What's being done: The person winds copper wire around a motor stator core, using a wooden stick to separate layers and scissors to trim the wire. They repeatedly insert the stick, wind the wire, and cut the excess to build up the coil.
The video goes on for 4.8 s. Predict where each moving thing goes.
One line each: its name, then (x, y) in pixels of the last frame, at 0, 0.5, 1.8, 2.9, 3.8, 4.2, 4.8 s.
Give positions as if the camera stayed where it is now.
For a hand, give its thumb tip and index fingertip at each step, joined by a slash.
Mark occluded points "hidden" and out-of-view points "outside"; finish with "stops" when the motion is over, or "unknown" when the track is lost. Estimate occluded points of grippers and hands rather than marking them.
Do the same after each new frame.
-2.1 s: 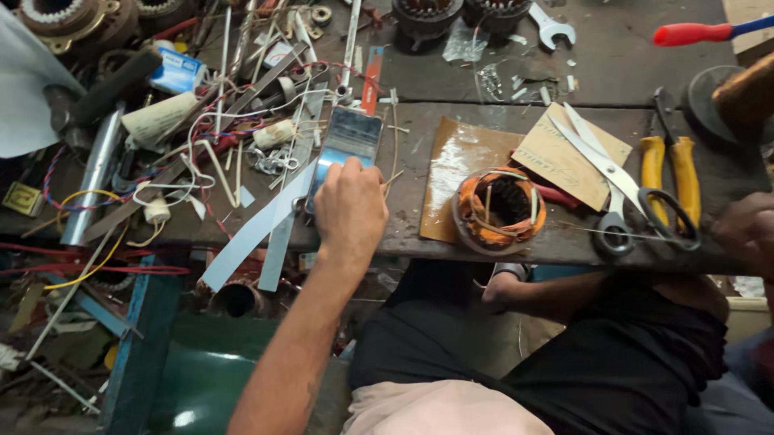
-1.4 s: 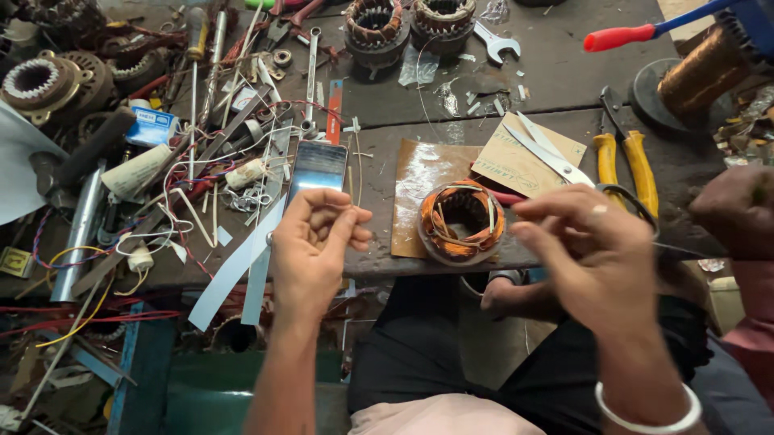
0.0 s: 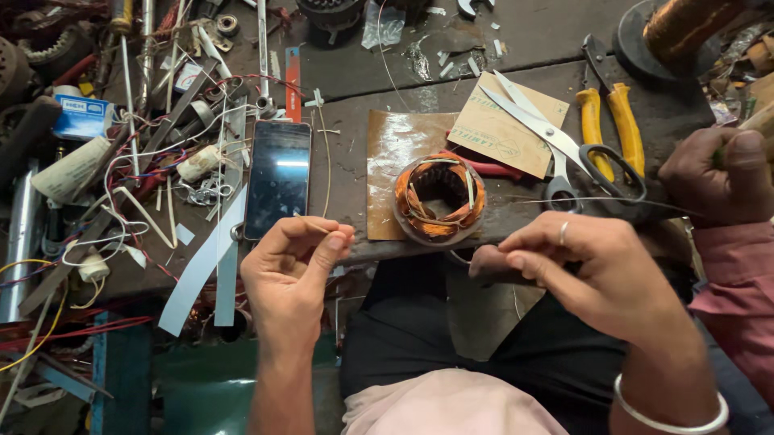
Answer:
thin straight cream sleeve stick: (322, 228) (312, 226) (309, 225) (381, 124) (373, 119) stops
left hand: (340, 235)/(334, 226) (334, 239)/(328, 230) (328, 235)/(321, 225) (390, 140)/(389, 119) (381, 131)/(378, 112) stops
right hand: (518, 258)/(511, 248) (494, 161)/(494, 133) (459, 165)/(458, 153) (446, 173)/(446, 166) (449, 165)/(451, 163) stops

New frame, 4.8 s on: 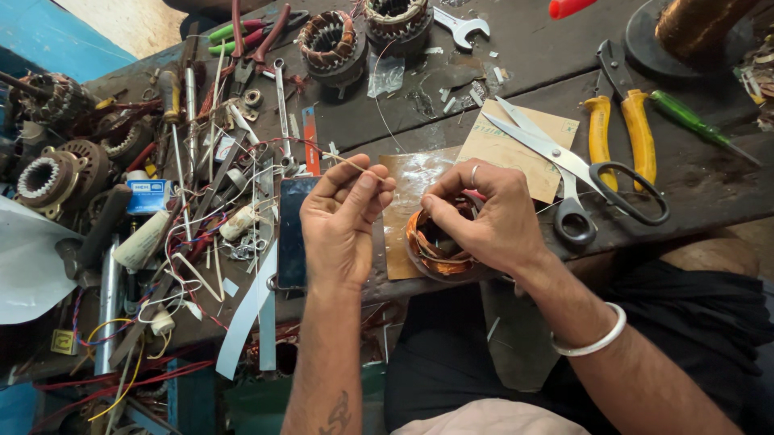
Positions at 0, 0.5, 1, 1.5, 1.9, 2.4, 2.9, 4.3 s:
thin straight cream sleeve stick: (357, 166) (377, 171) (375, 168) (379, 170) (386, 175) (394, 201) (422, 204) hidden
short wavy tan sleeve piece: hidden hidden hidden hidden hidden hidden (471, 147) (493, 176)
left hand: (368, 177)/(363, 160) (395, 185)/(387, 166) (395, 185)/(386, 166) (402, 190)/(392, 170) (409, 194)/(399, 173) (415, 199)/(410, 182) (427, 205)/(422, 181) (446, 221)/(448, 194)
right hand: (429, 199)/(433, 198) (420, 199)/(426, 193) (423, 203)/(431, 195) (426, 212)/(430, 200) (427, 215)/(428, 198) (382, 170)/(388, 164) (412, 153)/(415, 146) (551, 92)/(535, 104)

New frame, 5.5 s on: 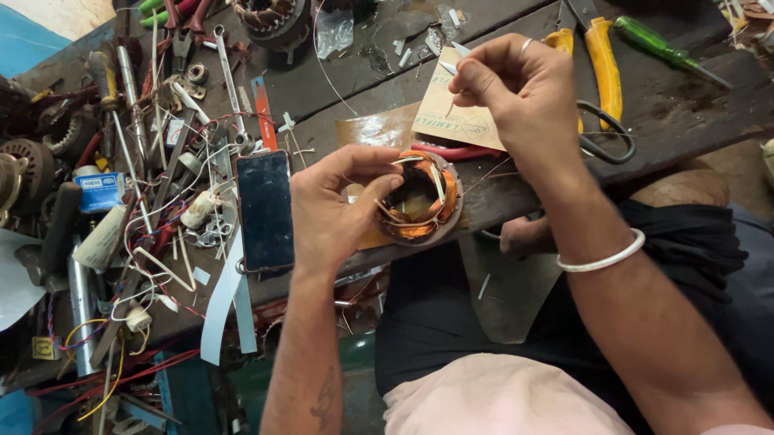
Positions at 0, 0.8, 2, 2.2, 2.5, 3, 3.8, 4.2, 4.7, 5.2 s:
copper-wound motor stator: (418, 198) (419, 195) (407, 199) (406, 189) (398, 188) (394, 184) (394, 185) (391, 185) (381, 180) (385, 179)
left hand: (398, 181)/(394, 154) (400, 168)/(392, 146) (373, 182)/(367, 162) (361, 184)/(355, 166) (344, 186)/(347, 166) (363, 192)/(344, 168) (366, 192)/(343, 167) (363, 193)/(338, 167) (358, 190)/(337, 167) (366, 201)/(346, 171)
right hand: (464, 63)/(462, 68) (443, 127)/(437, 105) (394, 185)/(385, 161) (392, 233)/(379, 159) (419, 251)/(365, 156) (429, 235)/(366, 151) (421, 237)/(369, 158) (414, 234)/(364, 156) (391, 234)/(378, 154) (382, 195)/(379, 158)

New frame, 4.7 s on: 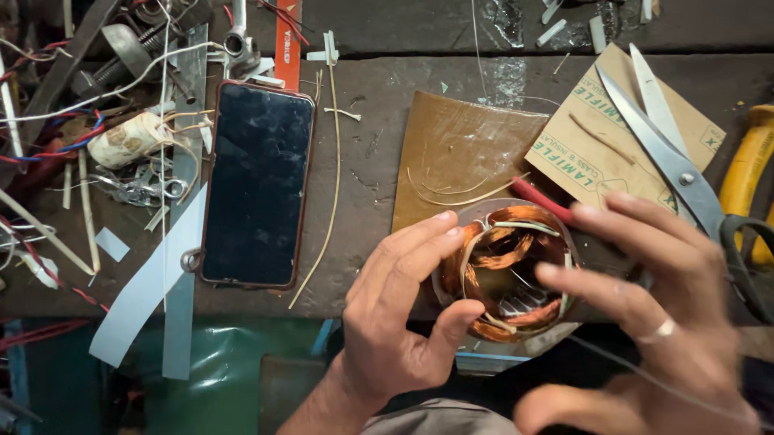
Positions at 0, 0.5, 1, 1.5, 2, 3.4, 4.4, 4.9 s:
copper-wound motor stator: (505, 271) (519, 274) (519, 277) (508, 275) (515, 281) (535, 302) (511, 288) (508, 282)
left hand: (483, 301)/(451, 230) (506, 343)/(468, 250) (538, 337)/(487, 253) (534, 347)/(493, 254) (534, 347)/(493, 242) (485, 263)/(488, 235) (530, 356)/(488, 257) (529, 354)/(495, 263)
right hand: (506, 381)/(547, 261) (517, 320)/(546, 268) (568, 279)/(540, 244) (555, 288)/(519, 251) (562, 260)/(545, 232) (584, 258)/(557, 246) (557, 261)/(520, 237) (552, 267)/(521, 246)

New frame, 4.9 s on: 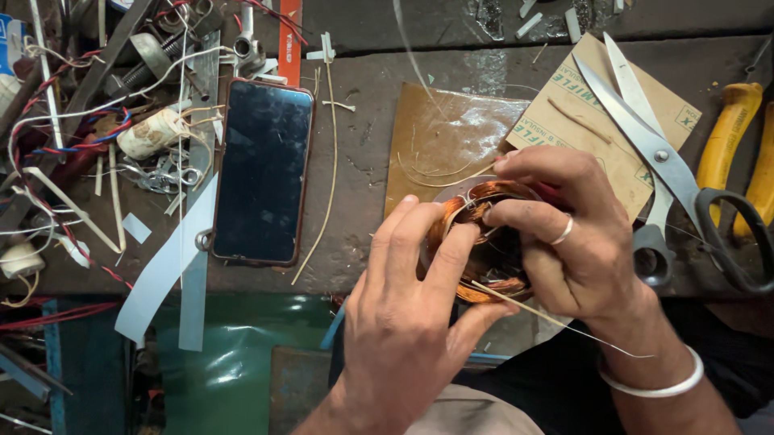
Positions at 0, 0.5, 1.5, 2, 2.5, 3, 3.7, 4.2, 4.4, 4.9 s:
copper-wound motor stator: (483, 240) (483, 243) (509, 248) (508, 254) (488, 245) (497, 242) (520, 255) (494, 243) (501, 238) (511, 251)
black-handled scissors: (666, 163) (666, 163) (666, 163) (666, 163) (666, 163) (666, 163) (710, 160) (710, 162) stops
left hand: (505, 310)/(470, 222) (508, 315)/(475, 231) (487, 205)/(489, 193) (483, 214)/(489, 161) (366, 227)/(356, 205) (535, 321)/(466, 218) (487, 311)/(434, 233) (481, 310)/(444, 241) (487, 309)/(450, 235) (495, 310)/(458, 238)
right hand: (525, 228)/(494, 207) (532, 220)/(505, 191) (561, 203)/(552, 158) (560, 216)/(558, 174) (513, 259)/(525, 245) (593, 251)/(598, 234) (715, 220)/(739, 127) (704, 234)/(706, 177) (709, 225)/(708, 184) (648, 218)/(660, 180)

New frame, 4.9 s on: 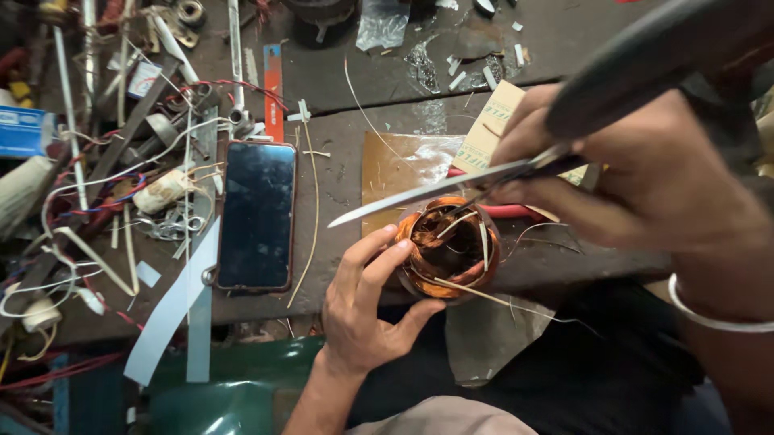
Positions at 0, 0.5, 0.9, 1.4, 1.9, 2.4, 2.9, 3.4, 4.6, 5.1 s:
black-handled scissors: (544, 161) (440, 203) (404, 231) (417, 219) (467, 209) (528, 163) (543, 166) (550, 166) (556, 170) (550, 175)
right hand: (514, 198)/(510, 171) (469, 228)/(458, 190) (452, 234)/(440, 196) (465, 224)/(452, 195) (478, 217)/(463, 206) (494, 184)/(486, 169) (517, 176)/(513, 170) (534, 169)/(526, 166) (530, 170)/(525, 176) (528, 174)/(524, 174)

